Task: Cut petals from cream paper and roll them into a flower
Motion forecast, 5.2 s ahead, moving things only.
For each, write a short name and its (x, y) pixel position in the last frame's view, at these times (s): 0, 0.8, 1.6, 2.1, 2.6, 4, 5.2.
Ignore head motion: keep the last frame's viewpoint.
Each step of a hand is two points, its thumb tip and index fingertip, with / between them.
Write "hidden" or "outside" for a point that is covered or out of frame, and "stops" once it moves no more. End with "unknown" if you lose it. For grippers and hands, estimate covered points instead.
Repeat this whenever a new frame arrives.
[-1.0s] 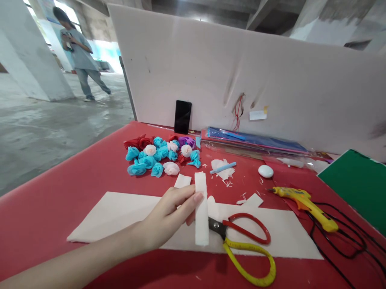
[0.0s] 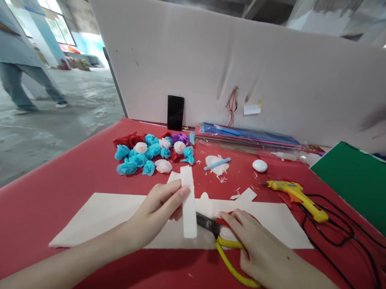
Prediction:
scissors with red and yellow handles: (217, 229) (246, 166) (252, 169) (254, 169) (217, 196) hidden hidden
folded cream paper strip: (189, 201) (212, 183) (217, 184) (217, 181) (175, 126) (186, 141) (186, 141)
left hand: (186, 188)/(175, 214) (209, 176)/(200, 204) (215, 188)/(212, 213) (214, 187)/(209, 212) (179, 138)/(183, 152) (188, 143)/(185, 161) (189, 146)/(188, 167)
right hand: (255, 252)/(218, 221) (220, 184)/(225, 183) (222, 188)/(228, 174) (225, 181)/(230, 167) (203, 221)/(193, 213) unknown

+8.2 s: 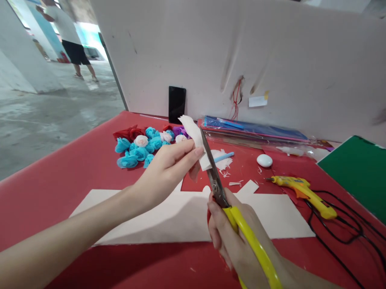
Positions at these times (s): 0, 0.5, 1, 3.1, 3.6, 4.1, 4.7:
folded cream paper strip: (197, 140) (201, 147) (200, 147) (203, 153) (203, 156) (207, 162) (206, 165)
left hand: (202, 150)/(195, 175) (206, 155)/(196, 180) (203, 156)/(193, 180) (206, 153)/(195, 177) (207, 155)/(195, 180) (210, 162)/(198, 183) (209, 166)/(201, 184)

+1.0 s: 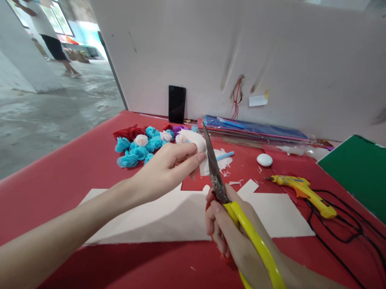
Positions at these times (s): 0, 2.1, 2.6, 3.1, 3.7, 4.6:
scissors with red and yellow handles: (222, 197) hidden hidden hidden (221, 193) (221, 188)
folded cream paper strip: (200, 146) (203, 152) (204, 154) (207, 161) (206, 164) (205, 166)
left hand: (203, 155)/(193, 179) (206, 152)/(195, 176) (207, 154)/(195, 179) (210, 161)/(198, 182) (209, 165)/(201, 183) (208, 168)/(200, 177)

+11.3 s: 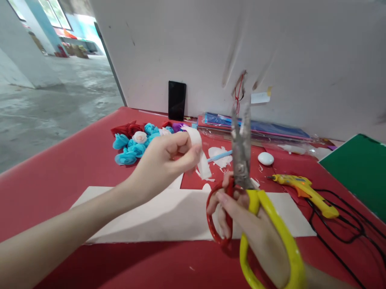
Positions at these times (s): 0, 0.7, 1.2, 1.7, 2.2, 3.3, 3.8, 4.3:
scissors with red and yellow handles: (243, 183) (280, 185) (282, 185) (282, 185) (231, 202) (226, 205) (228, 204) (225, 212)
folded cream paper strip: (198, 146) (221, 179) (222, 183) (223, 183) (192, 140) (195, 141) stops
left hand: (198, 149)/(191, 169) (214, 170)/(217, 206) (226, 191)/(228, 211) (224, 191)/(228, 208) (192, 142)/(193, 164) (195, 145)/(192, 168) (196, 145)/(196, 166) (192, 144)/(189, 168)
right hand: (216, 188)/(216, 194) (227, 197)/(244, 186) (232, 197)/(247, 189) (230, 196)/(246, 185) (216, 205)/(213, 216) (211, 214)/(212, 228) (211, 210)/(208, 226) (210, 218)/(206, 219)

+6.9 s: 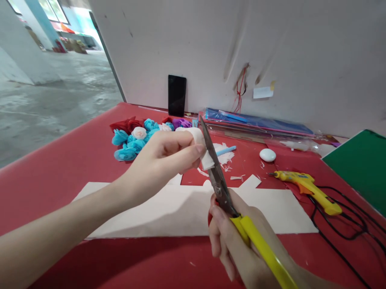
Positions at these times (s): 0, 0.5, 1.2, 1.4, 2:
folded cream paper strip: (200, 144) (203, 149) (199, 148) (202, 152) (204, 155)
left hand: (202, 147)/(175, 169) (205, 151)/(182, 175) (198, 147)/(179, 174) (200, 153)/(181, 178) (205, 157)/(182, 181)

